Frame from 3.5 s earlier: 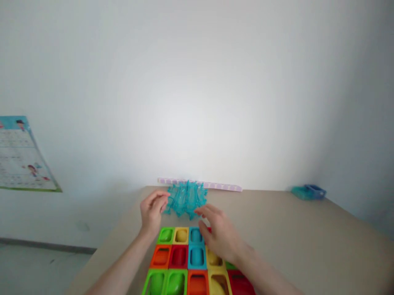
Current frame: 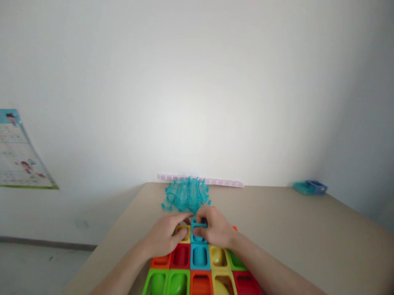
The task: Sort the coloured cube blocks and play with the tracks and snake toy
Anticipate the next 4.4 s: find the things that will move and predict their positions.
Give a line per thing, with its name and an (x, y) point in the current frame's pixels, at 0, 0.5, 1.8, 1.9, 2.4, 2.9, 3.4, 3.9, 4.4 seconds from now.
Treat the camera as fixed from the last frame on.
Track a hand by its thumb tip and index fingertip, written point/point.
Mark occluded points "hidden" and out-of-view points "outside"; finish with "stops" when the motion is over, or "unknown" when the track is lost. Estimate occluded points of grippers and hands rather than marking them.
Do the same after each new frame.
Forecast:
light blue cube block: (199, 232) (194, 225) (186, 215) (185, 214) (178, 209) (179, 219) (175, 222) stops
light blue cube block: (200, 256) (200, 256) (201, 247) (204, 238) (205, 212) (197, 213) (194, 217) (195, 219) (195, 221)
left hand: (186, 230)/(196, 216) (192, 239)/(191, 221) (187, 224)/(182, 215) (187, 224)/(181, 215) (180, 216)/(172, 203) (186, 231)/(181, 212) (187, 232)/(182, 207) (188, 233)/(185, 211) (188, 235)/(187, 212)
right hand: (197, 231)/(200, 229) (198, 231)/(195, 217) (194, 249)/(209, 239) (197, 236)/(211, 232) (208, 208)/(212, 216) (197, 223)/(207, 223) (195, 229)/(202, 228) (192, 233)/(193, 205) (193, 231)/(192, 215)

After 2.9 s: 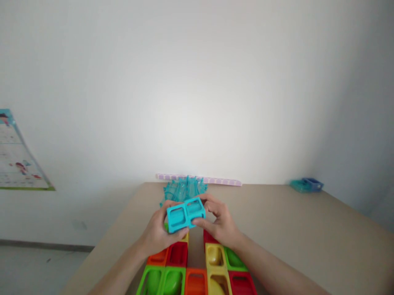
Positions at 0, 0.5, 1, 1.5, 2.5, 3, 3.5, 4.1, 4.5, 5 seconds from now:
light blue cube block: (177, 218) (173, 220) (175, 221) (175, 222) (172, 221) (171, 221) (160, 269) (151, 256) (151, 262) (152, 268)
light blue cube block: (195, 211) (193, 215) (194, 217) (193, 219) (190, 215) (191, 216) outside (145, 289) (145, 293) outside
light blue cube block: hidden hidden hidden hidden hidden hidden hidden hidden outside (205, 278)
left hand: (185, 229)/(180, 210) (185, 230)/(180, 206) (187, 231)/(184, 209) (186, 233)/(185, 210) (184, 227)/(180, 209) (183, 229)/(181, 209) outside (123, 281)/(163, 285) unknown
right hand: (195, 221)/(205, 221) (194, 227)/(201, 226) (191, 232)/(191, 203) (191, 229)/(191, 213) outside outside outside outside outside (215, 270)/(219, 270)

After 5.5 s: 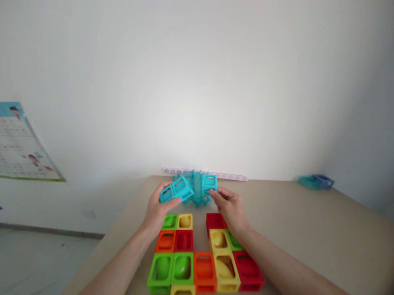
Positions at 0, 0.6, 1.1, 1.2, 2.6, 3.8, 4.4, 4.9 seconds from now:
light blue cube block: (168, 195) (174, 200) (175, 204) (175, 204) (177, 208) hidden (287, 216) (287, 216)
light blue cube block: (183, 188) (189, 195) (192, 201) (192, 202) (195, 204) hidden (308, 220) (308, 220)
light blue cube block: (209, 184) (204, 190) (210, 198) (210, 199) (212, 201) (326, 224) (330, 225) (330, 225)
left hand: (181, 197)/(175, 185) (187, 207)/(181, 190) (188, 213)/(182, 194) (188, 214)/(182, 194) (185, 212)/(186, 195) (183, 206)/(186, 213) (185, 211)/(186, 221) (187, 211)/(188, 221)
right hand: (210, 191)/(210, 198) (207, 199)/(207, 193) (199, 213)/(206, 190) (199, 213)/(207, 191) (204, 202)/(207, 191) (276, 213)/(268, 209) (223, 224)/(217, 219) (215, 227)/(216, 221)

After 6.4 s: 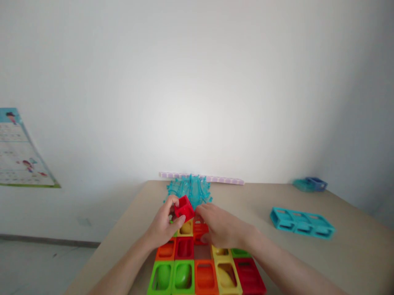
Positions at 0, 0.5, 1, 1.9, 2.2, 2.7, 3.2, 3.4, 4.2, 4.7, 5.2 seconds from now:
red cube block: (183, 209) (183, 208) (186, 211) (179, 200) (174, 198) (175, 208) (176, 212) stops
red cube block: (185, 248) (185, 248) (185, 248) (198, 206) (191, 209) (192, 209) (194, 209) (194, 209) (194, 211) (197, 215) (195, 212)
left hand: (183, 214)/(179, 211) (182, 212)/(179, 211) (185, 217)/(181, 215) (179, 207)/(177, 205) (177, 206)/(170, 189) (184, 218)/(182, 199) (187, 222)/(182, 202) (188, 221)/(184, 202) (188, 223)/(185, 203) (190, 229)/(188, 205) (186, 223)/(187, 204)
right hand: (204, 238)/(198, 222) (191, 248)/(191, 248) (190, 247)/(196, 251) (198, 212)/(208, 210) (195, 217)/(202, 215) (203, 212)/(195, 201) (198, 221)/(194, 193) (196, 218)/(194, 191) (200, 215)/(195, 197) (201, 204)/(195, 212) (192, 224)/(195, 213)

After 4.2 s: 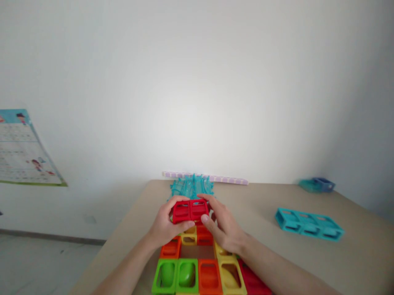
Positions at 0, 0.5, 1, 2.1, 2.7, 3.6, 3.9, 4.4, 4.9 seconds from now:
red cube block: (254, 280) (254, 280) (254, 280) (254, 280) (254, 280) (254, 280) (254, 280) (261, 284) (220, 213)
right hand: (205, 214)/(199, 197) (205, 204)/(199, 211) (197, 223)/(199, 212) outside/(233, 273) outside/(224, 264) outside/(240, 277) outside/(242, 278) (259, 264)/(249, 264) (228, 206)/(221, 212)

